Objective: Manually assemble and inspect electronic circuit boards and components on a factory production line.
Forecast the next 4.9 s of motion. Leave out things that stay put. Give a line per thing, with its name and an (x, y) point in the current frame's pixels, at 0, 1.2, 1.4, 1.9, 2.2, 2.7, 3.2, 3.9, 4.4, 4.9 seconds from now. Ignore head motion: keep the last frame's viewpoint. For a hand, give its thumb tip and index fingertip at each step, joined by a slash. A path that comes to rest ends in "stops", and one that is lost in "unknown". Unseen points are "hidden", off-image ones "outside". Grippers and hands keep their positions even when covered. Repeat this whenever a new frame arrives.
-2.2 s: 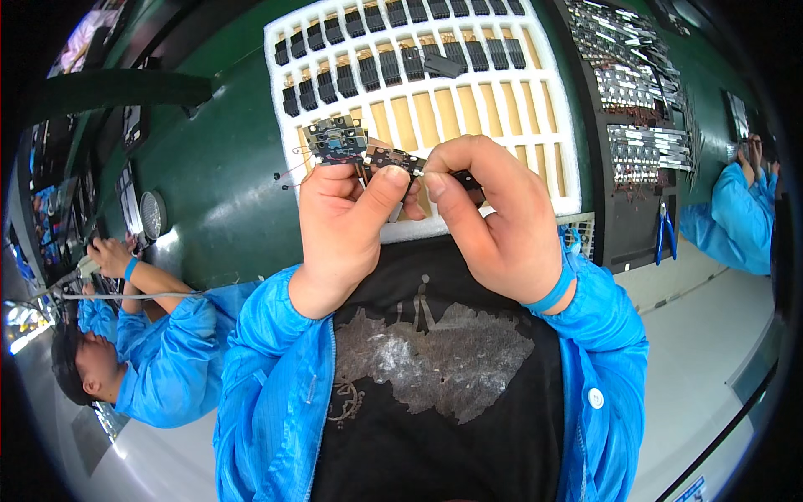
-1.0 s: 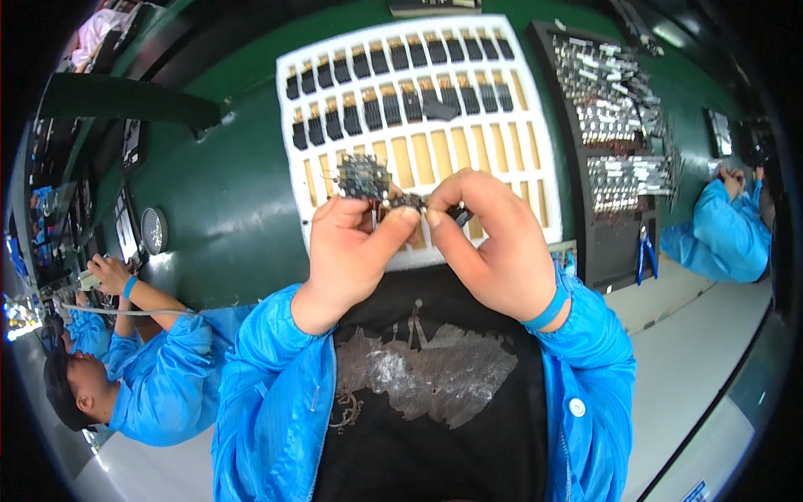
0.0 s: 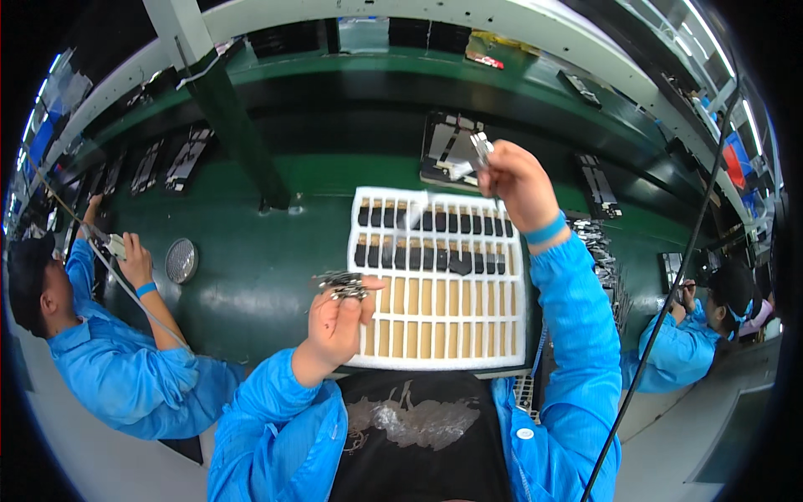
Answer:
bunch of small black circuit boards: (344, 286) (396, 284) (403, 289) (386, 283) (384, 281) (383, 284) (390, 277) stops
small circuit board with ribbon cable: (482, 148) (424, 153) (424, 153) (424, 153) (424, 153) (424, 153) (424, 153) hidden hidden hidden
flat black module with thin wire: (459, 266) (459, 266) (459, 266) (459, 266) (451, 258) (459, 264) (453, 304) (451, 313) stops
left hand: (352, 295)/(376, 285) (392, 290)/(412, 303) (400, 293)/(408, 317) (390, 284)/(413, 299) (389, 284)/(405, 299) (390, 288)/(404, 300) (406, 292)/(413, 294) (416, 290)/(416, 294) (417, 288)/(419, 288) (417, 293)/(417, 295)
right hand: (494, 155)/(491, 165) (410, 276)/(403, 267) (418, 284)/(412, 279) (460, 261)/(462, 249) (453, 269)/(457, 257) (458, 268)/(459, 263) (458, 286)/(450, 287) (436, 312)/(439, 299) (426, 320)/(436, 300) (429, 318)/(434, 301)

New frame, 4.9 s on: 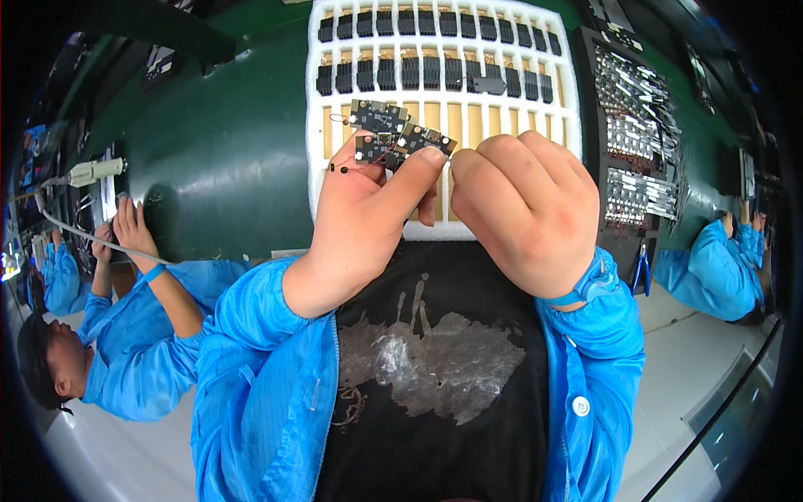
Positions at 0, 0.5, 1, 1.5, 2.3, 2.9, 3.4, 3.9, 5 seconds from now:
bunch of small black circuit boards: (378, 131) (376, 137) (379, 140) (379, 137) (399, 135) (319, 153) (341, 150) (349, 144) (382, 134)
small circuit board with ribbon cable: (429, 141) (403, 187) (427, 178) (491, 162) (481, 146) outside outside outside outside
flat black module with thin wire: (491, 185) (487, 181) (491, 183) (492, 188) (481, 204) outside hidden hidden hidden
flat black module with thin wire: (489, 84) (489, 84) (489, 84) (489, 84) (489, 84) (489, 84) (489, 84) (483, 81) (516, 155)
left hand: (435, 154)/(436, 156) (432, 163)/(435, 159) (433, 167)/(434, 169) (435, 171)/(433, 170) (436, 176)/(437, 159) (318, 161)/(373, 156) (343, 154)/(397, 155) (353, 151)/(406, 160) (416, 148)/(444, 145)
right hand: (459, 196)/(469, 172) (467, 175)/(468, 170) (462, 190)/(461, 183) (459, 195)/(461, 186) (473, 186)/(488, 189) outside outside (494, 100)/(491, 86) (489, 162)/(481, 149)

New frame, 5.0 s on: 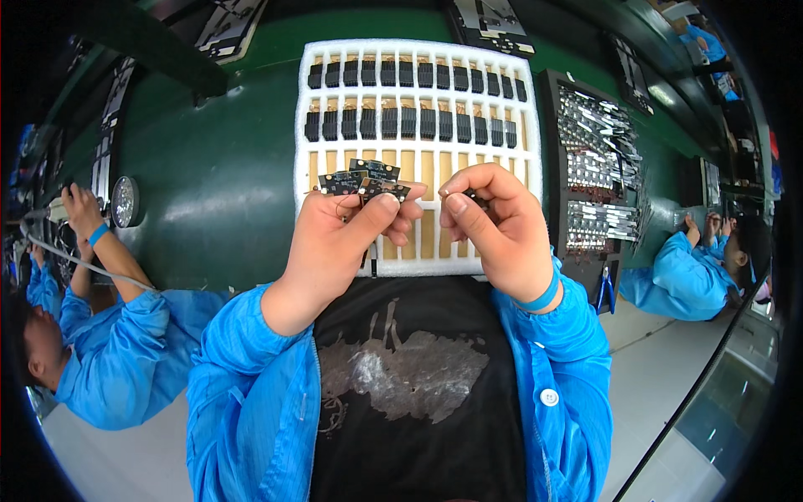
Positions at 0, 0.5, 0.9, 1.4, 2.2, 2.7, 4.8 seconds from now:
bunch of small black circuit boards: (360, 181) (349, 167) (355, 168) (358, 167) (361, 178) (360, 179) (330, 168)
small circuit board with ribbon cable: (386, 191) (424, 200) (442, 202) (446, 198) (445, 213) (451, 212) (575, 29)
flat black module with thin wire: (473, 198) hidden hidden hidden (461, 221) (457, 223) hidden
left hand: (389, 194)/(413, 190) (399, 203)/(403, 196) (402, 201)/(409, 191) (403, 195)/(412, 187) (405, 218)/(413, 200) (403, 221)/(392, 217) (319, 179)/(364, 178)
right hand: (452, 204)/(445, 194) (430, 223)/(435, 209) (434, 216)/(436, 209) (430, 229)/(436, 206) (426, 232)/(435, 223) (429, 235)/(436, 222) (572, 21)/(564, 20)

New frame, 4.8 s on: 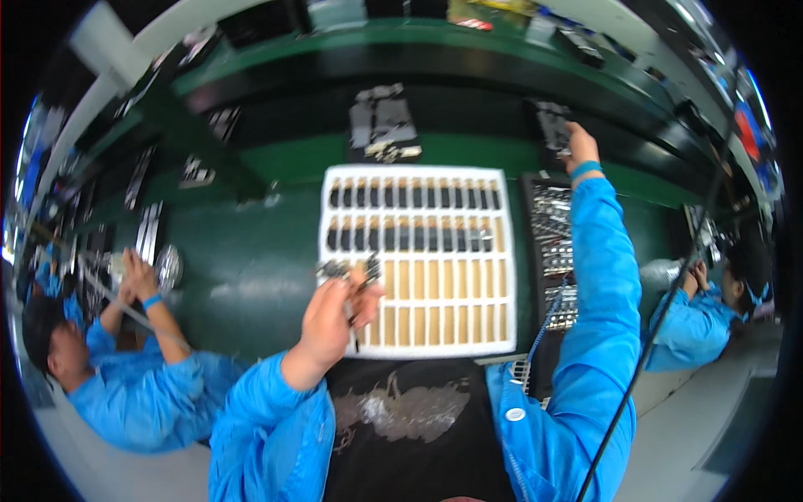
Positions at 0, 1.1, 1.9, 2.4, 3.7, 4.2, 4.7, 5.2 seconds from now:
bunch of small black circuit boards: (348, 270) (381, 306) (380, 310) (364, 304) (361, 304) (362, 304) (368, 309) (373, 303)
small circuit board with ribbon cable: (562, 132) (458, 156) stops
flat black module with thin wire: hidden hidden hidden (499, 241) (509, 229) (473, 241) (469, 240) (487, 242)
left hand: (339, 276)/(372, 279) (394, 319)/(401, 338) (370, 301)/(397, 316) (351, 296)/(383, 309) (347, 297)/(383, 314) (348, 298)/(385, 313) (355, 300)/(387, 315) (368, 295)/(387, 305)
right hand: (563, 122)/(557, 121) (390, 313)/(391, 308) (478, 259)/(483, 248) (501, 246)/(513, 247) (509, 236)/(515, 232) (476, 250)/(483, 239) (475, 250)/(476, 244) (482, 245)/(487, 233)

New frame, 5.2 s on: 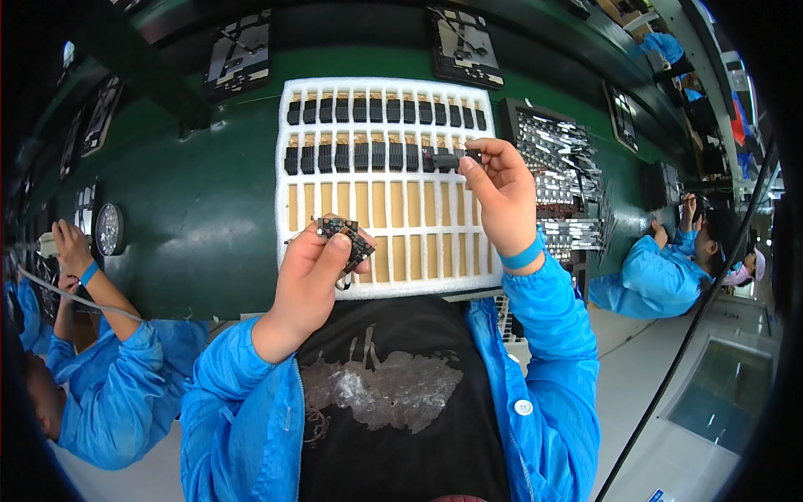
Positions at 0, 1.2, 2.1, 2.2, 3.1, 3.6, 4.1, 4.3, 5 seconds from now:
bunch of small black circuit boards: (345, 238) (344, 217) (346, 235) (345, 236) (342, 230) (340, 230) (339, 232) (340, 236) (340, 239)
flat black module with thin wire: (469, 157) (425, 249) (407, 282) (407, 282) (414, 266) (416, 264) (407, 277) stops
left hand: (338, 229)/(362, 239) (359, 224)/(370, 228) (372, 247)/(374, 244) (373, 248)/(374, 244) (371, 246)/(367, 239) (366, 241)/(366, 237) (366, 243)/(365, 241) (372, 248)/(369, 243) (372, 253)/(368, 244)
right hand: (465, 160)/(468, 148) (404, 251)/(403, 240) (397, 249)/(392, 263) (397, 249)/(392, 263) (392, 264)/(391, 258) (397, 264)/(401, 247) (395, 259)/(394, 263) (395, 249)/(390, 265) (394, 248)/(390, 266)

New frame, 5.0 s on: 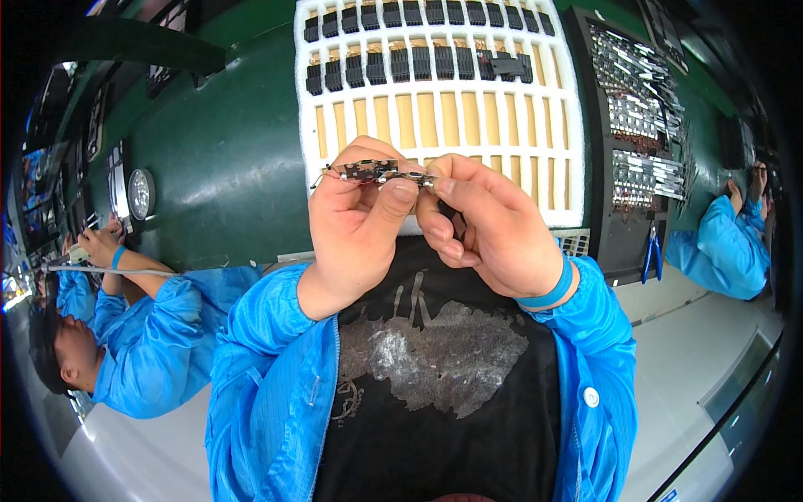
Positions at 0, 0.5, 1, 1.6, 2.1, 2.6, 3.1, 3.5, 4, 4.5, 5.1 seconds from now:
bunch of small black circuit boards: (368, 169) (370, 165) (371, 168) (371, 167) (371, 164) (365, 148) stops
small circuit board with ribbon cable: (412, 178) (413, 174) (411, 175) (411, 174) (411, 174) (405, 162) (413, 157) stops
flat black module with thin wire: (453, 217) (451, 214) (451, 216) (453, 215) (453, 213) (458, 199) (462, 185) (471, 187) (465, 179) (472, 185) (470, 190)
left hand: (411, 185)/(405, 174) (411, 180)/(405, 170) (410, 181)/(404, 170) (413, 182)/(405, 169) (413, 180)/(405, 167) (401, 161)/(403, 151) (405, 157)/(415, 143) (398, 160)/(409, 147) (395, 153)/(406, 148) (401, 160)/(409, 148) (406, 165)/(411, 145)
right hand: (442, 177)/(436, 201) (441, 179)/(436, 199) (440, 180)/(434, 200) (442, 176)/(435, 201) (442, 174)/(435, 200) (433, 172)/(422, 189) (433, 175)/(438, 172) stops

